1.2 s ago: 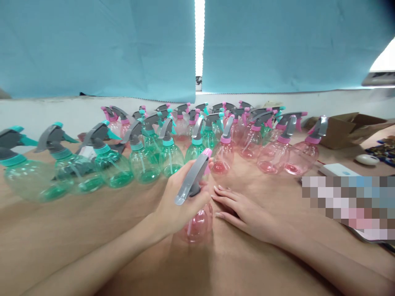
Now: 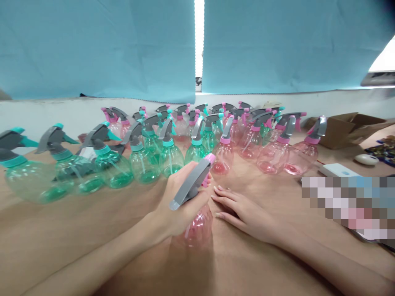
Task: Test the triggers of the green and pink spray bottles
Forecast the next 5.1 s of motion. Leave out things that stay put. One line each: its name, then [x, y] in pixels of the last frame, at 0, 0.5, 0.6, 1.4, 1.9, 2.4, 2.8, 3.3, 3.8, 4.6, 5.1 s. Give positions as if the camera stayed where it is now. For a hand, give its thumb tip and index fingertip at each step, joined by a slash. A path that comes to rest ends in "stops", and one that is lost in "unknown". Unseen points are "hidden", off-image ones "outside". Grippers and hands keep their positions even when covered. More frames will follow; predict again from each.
pink spray bottle with gray head: [196, 210] [197, 206] [196, 207] [261, 180] [256, 162] [250, 149] stops
pink spray bottle with gray head: [276, 151] [276, 151] [276, 151] [276, 151] [276, 151] [276, 151] [276, 151] [276, 151] [275, 144] [250, 193] [194, 199]
left hand: [204, 190]/[204, 190] [203, 190]/[210, 176] [204, 189]/[212, 171] [264, 169]/[266, 156] [248, 184]/[243, 166] [236, 194]/[242, 188] [235, 194]/[241, 187] [235, 191]/[239, 178] [236, 189]/[243, 178] [268, 195]/[257, 162] [205, 177]/[211, 160]
right hand: [218, 216]/[210, 198] [218, 217]/[210, 198] [217, 217]/[210, 197] [249, 207]/[257, 183] [253, 174]/[260, 155] [244, 158]/[255, 141] [243, 155]/[253, 141] [277, 154]/[279, 152] [270, 144]/[282, 137] [247, 213]/[255, 201] [203, 230]/[199, 188]

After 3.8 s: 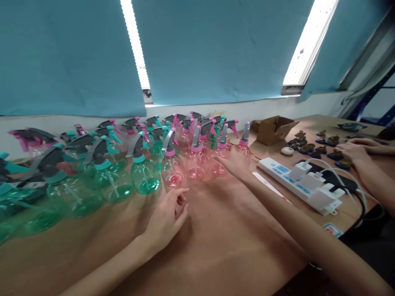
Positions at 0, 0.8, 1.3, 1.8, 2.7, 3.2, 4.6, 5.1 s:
pink spray bottle with gray head: [222, 152] [191, 208] [131, 231] [133, 236] [137, 233] stops
left hand: [183, 205]/[188, 193] [196, 211]/[188, 179] [133, 207]/[139, 187] [135, 213]/[145, 198] [137, 215]/[146, 200] [139, 210]/[146, 200] [140, 219]/[148, 199] [141, 218]/[148, 198]
right hand: [214, 154]/[225, 145] [179, 234]/[190, 217] [129, 271]/[137, 217] [163, 243]/[162, 212] [166, 248]/[164, 216] [166, 243]/[163, 217] stops

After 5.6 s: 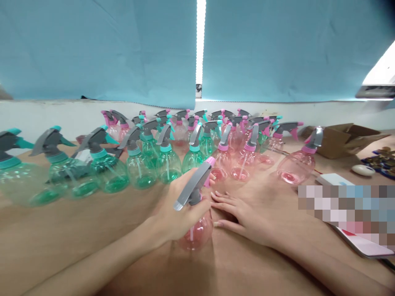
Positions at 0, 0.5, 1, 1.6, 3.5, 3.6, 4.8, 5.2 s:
left hand: [202, 199]/[200, 196] [203, 196]/[208, 188] [207, 194]/[209, 188] [207, 193]/[208, 188] [203, 201]/[203, 192] [202, 200]/[207, 188] [204, 200]/[213, 186] [203, 202]/[215, 180]

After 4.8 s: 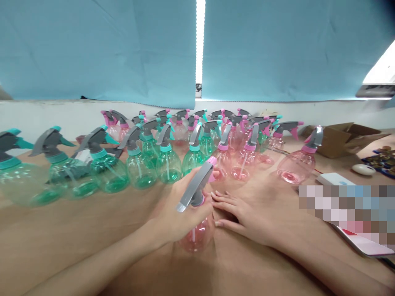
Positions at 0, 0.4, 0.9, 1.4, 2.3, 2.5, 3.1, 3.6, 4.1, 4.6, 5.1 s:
left hand: [204, 200]/[213, 186] [203, 201]/[215, 180] [204, 202]/[207, 194] [203, 203]/[202, 194] [205, 200]/[212, 188] [204, 198]/[210, 189] [206, 195]/[211, 178] [208, 197]/[213, 181] [209, 195]/[213, 176] [205, 197]/[209, 191] [207, 196]/[212, 178]

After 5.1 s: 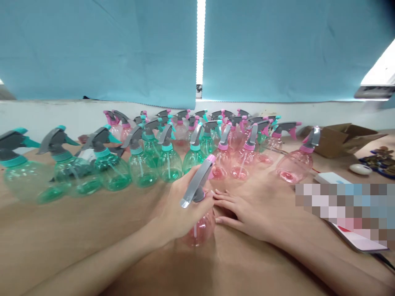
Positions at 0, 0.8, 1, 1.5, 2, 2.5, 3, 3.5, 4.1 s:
pink spray bottle with gray head: [198, 206] [199, 205] [199, 205] [229, 213] [276, 202] [278, 164] [270, 158] stops
left hand: [207, 193]/[212, 176] [207, 192]/[211, 163] [207, 190]/[211, 166] [239, 192]/[239, 168] [287, 206]/[272, 171] [250, 204]/[256, 193] [254, 210]/[254, 193] stops
right hand: [216, 223]/[209, 202] [217, 225]/[208, 207] [222, 229]/[211, 206] unknown

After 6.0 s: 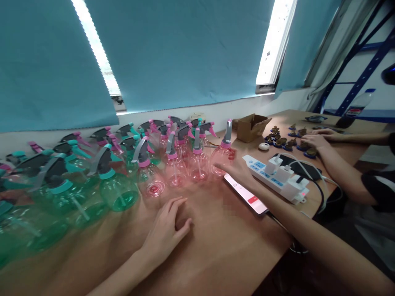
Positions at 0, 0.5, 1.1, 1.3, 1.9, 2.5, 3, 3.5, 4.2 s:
pink spray bottle with gray head: [224, 153] [189, 208] [138, 241] [111, 261] [85, 270] [85, 270] [91, 266] [95, 264] [98, 264]
left hand: [186, 218]/[186, 202] [180, 227]/[180, 199] [133, 245]/[127, 200] [111, 228]/[111, 199] [90, 239]/[101, 215] [93, 239]/[99, 238] [98, 237]/[106, 230] [101, 235]/[107, 229] [107, 238]/[108, 227]
right hand: [215, 163]/[224, 147] [180, 232]/[189, 199] [121, 292]/[141, 222] outside/[122, 232] [134, 286]/[134, 225] [147, 263]/[150, 215] [148, 256]/[153, 213] [149, 267]/[152, 214] [149, 268]/[153, 223]

